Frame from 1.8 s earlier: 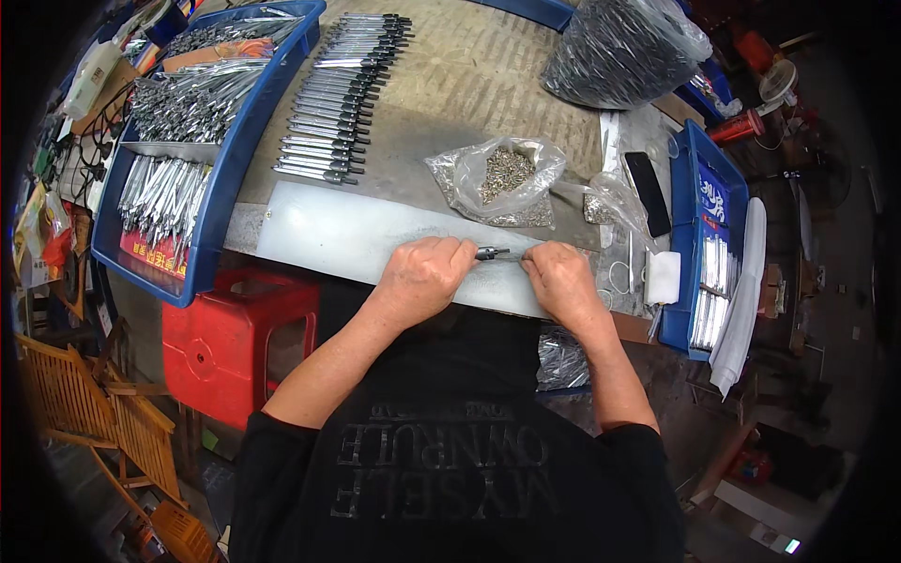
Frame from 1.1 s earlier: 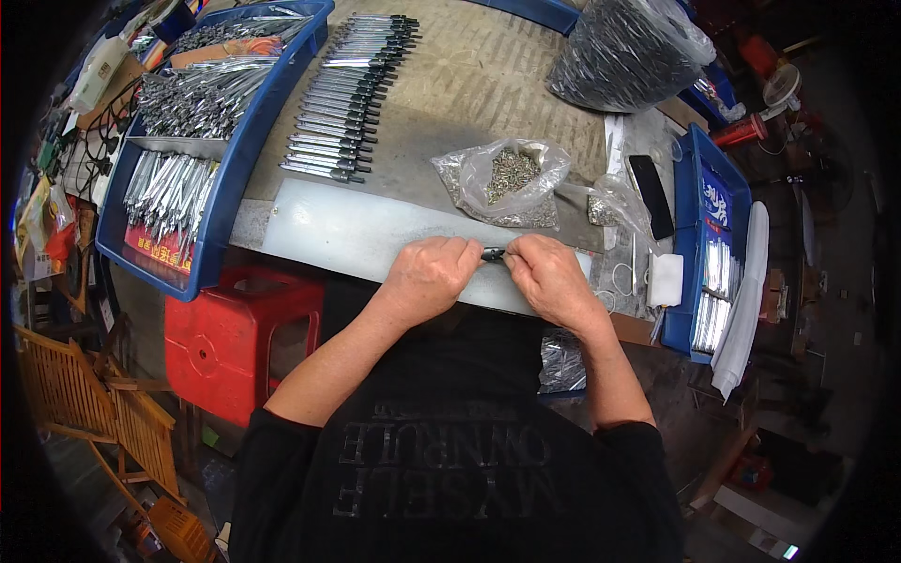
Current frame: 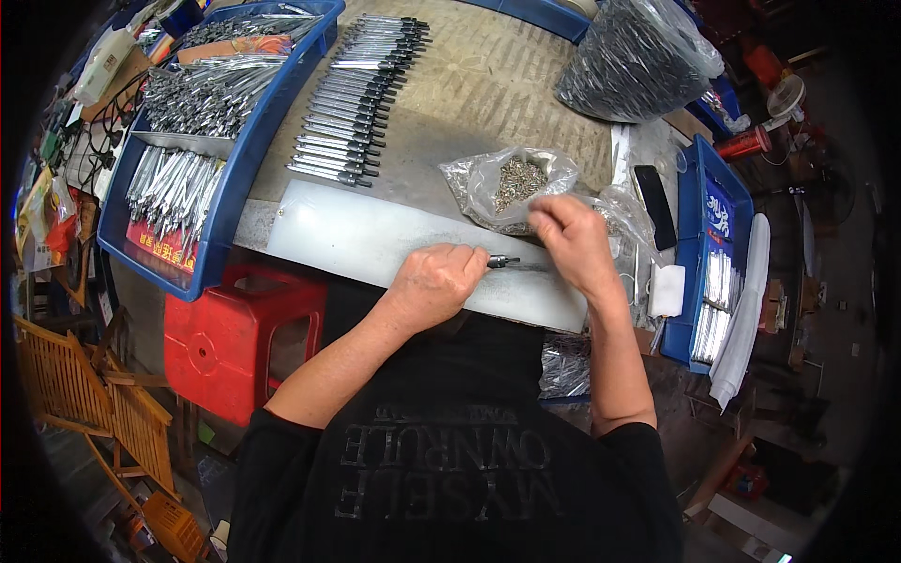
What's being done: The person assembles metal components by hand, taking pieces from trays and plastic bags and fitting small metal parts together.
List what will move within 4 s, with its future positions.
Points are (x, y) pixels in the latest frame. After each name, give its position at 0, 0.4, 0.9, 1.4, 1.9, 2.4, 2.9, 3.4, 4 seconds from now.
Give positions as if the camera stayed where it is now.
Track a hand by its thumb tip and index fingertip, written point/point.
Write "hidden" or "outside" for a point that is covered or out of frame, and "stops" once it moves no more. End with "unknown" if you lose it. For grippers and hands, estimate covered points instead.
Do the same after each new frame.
right hand: (532, 217)/(536, 210) (532, 193)/(533, 193) (529, 187)/(533, 187) (535, 191)/(536, 187) (508, 261)/(512, 257) (508, 267)/(513, 261) (509, 262)/(516, 262) (511, 256)/(523, 252) (499, 257)/(504, 260)

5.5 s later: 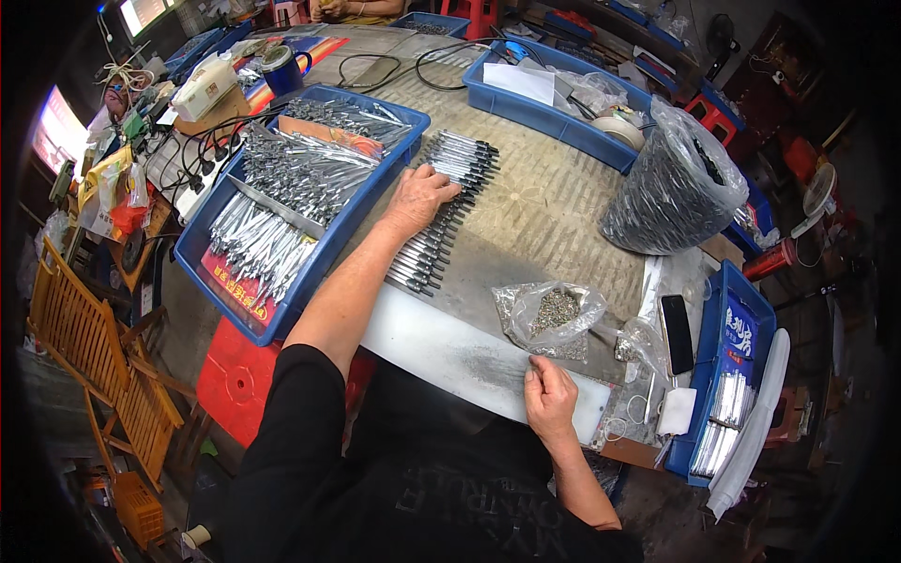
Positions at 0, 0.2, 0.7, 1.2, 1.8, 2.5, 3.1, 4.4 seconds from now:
silver metal compass leg: hidden hidden hidden (300, 266) (318, 256) (505, 365) (524, 375) (475, 364)
left hand: (444, 195)/(456, 190) (444, 196)/(455, 188) (312, 236)/(309, 218) (284, 267)/(285, 266) (300, 277)/(297, 276) (476, 373)/(475, 367) (515, 385)/(516, 376) (485, 369)/(482, 367)
right hand: (531, 373)/(535, 358) (532, 373)/(534, 358) (536, 369)/(537, 358) (537, 368)/(538, 358) (540, 370)/(540, 360) (537, 353)/(526, 349) (537, 363)/(532, 362) (714, 392)/(718, 390)

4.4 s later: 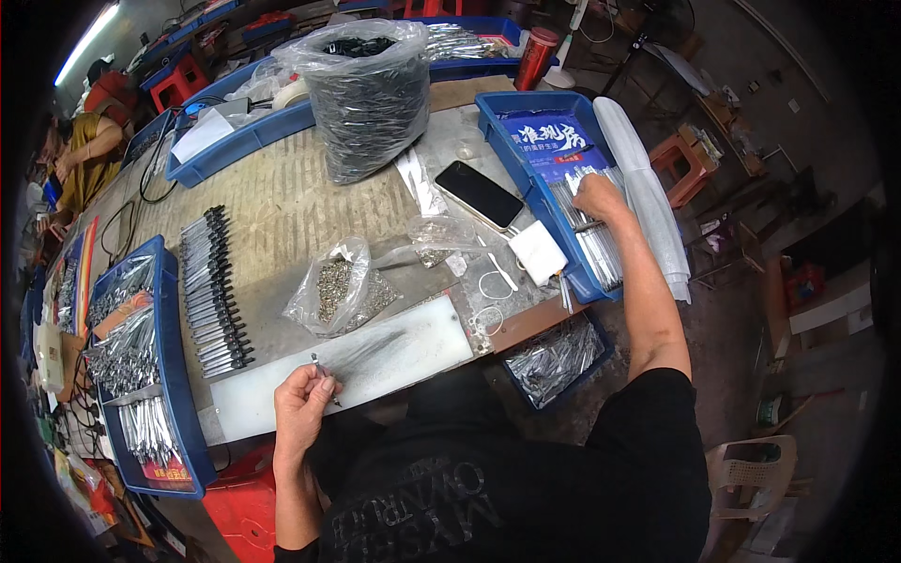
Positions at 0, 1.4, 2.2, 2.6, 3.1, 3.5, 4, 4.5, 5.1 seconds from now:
silver metal compass leg: (324, 380) (363, 355) (366, 358) (371, 358) (370, 357) (368, 357) (378, 382) (357, 342) (345, 334)
silver metal compass leg: (573, 184) (384, 365) (373, 354) (376, 354) (374, 354) (372, 355) (382, 382) (362, 346) (349, 338)
left hand: (333, 377)/(332, 377) (361, 346)/(369, 339) (361, 347)/(371, 346) (365, 349)/(376, 346) (368, 350)/(378, 347) (367, 349)/(377, 352) (386, 378)/(386, 383) (359, 346)/(351, 340) (349, 340)/(340, 327)
right hand: (581, 202)/(586, 197) (384, 370)/(377, 360) (376, 360)/(374, 356) (378, 362)/(377, 357) (376, 365)/(376, 360) (374, 368)/(377, 361) (374, 359)/(379, 353) (360, 323)/(371, 330) (345, 316)/(358, 327)

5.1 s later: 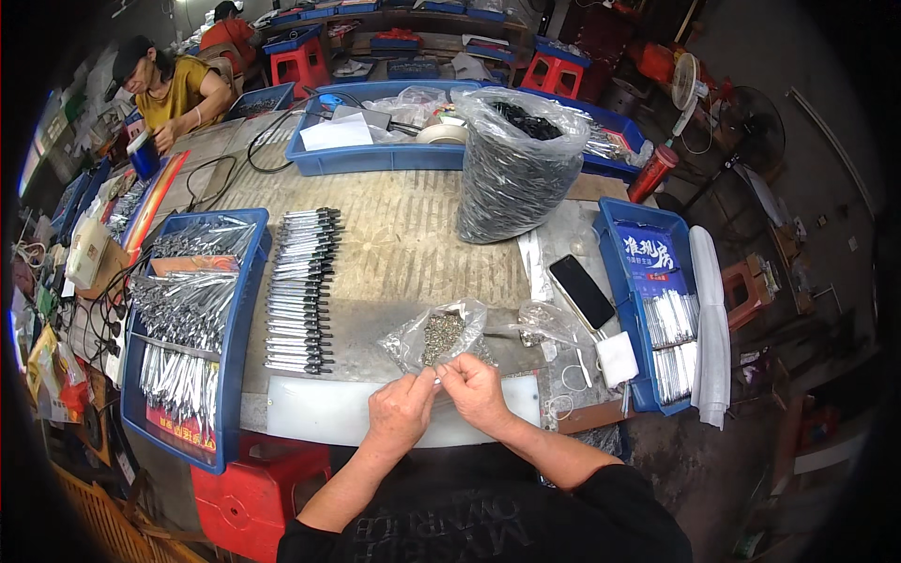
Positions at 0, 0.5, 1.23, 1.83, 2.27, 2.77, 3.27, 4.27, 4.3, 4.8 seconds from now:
silver metal compass leg: (434, 380) (418, 389) (428, 398) (434, 389) (439, 399) (441, 405) (445, 408) (439, 416) stops
silver metal compass leg: (436, 384) (421, 394) (430, 402) (438, 394) (442, 403) (443, 409) (447, 413) (441, 420) stops
black plastic compass head: hidden hidden (527, 115) (512, 295) (483, 362) (477, 386) (464, 402) (453, 413) stops
left hand: (435, 386)/(433, 373) (415, 398)/(412, 389) (426, 407)/(424, 392) (428, 398)/(424, 394) (434, 409)/(431, 402) (438, 414)/(429, 409) (438, 416)/(434, 411) (438, 423)/(433, 414) stops
right hand: (440, 365)/(447, 377) (549, 118)/(550, 115) (527, 130)/(530, 124) (514, 279)/(507, 270) (492, 351)/(489, 347) (489, 374)/(486, 374) (478, 386)/(476, 393) (461, 409)/(462, 400) (462, 411)/(462, 400) (458, 423)/(457, 405)

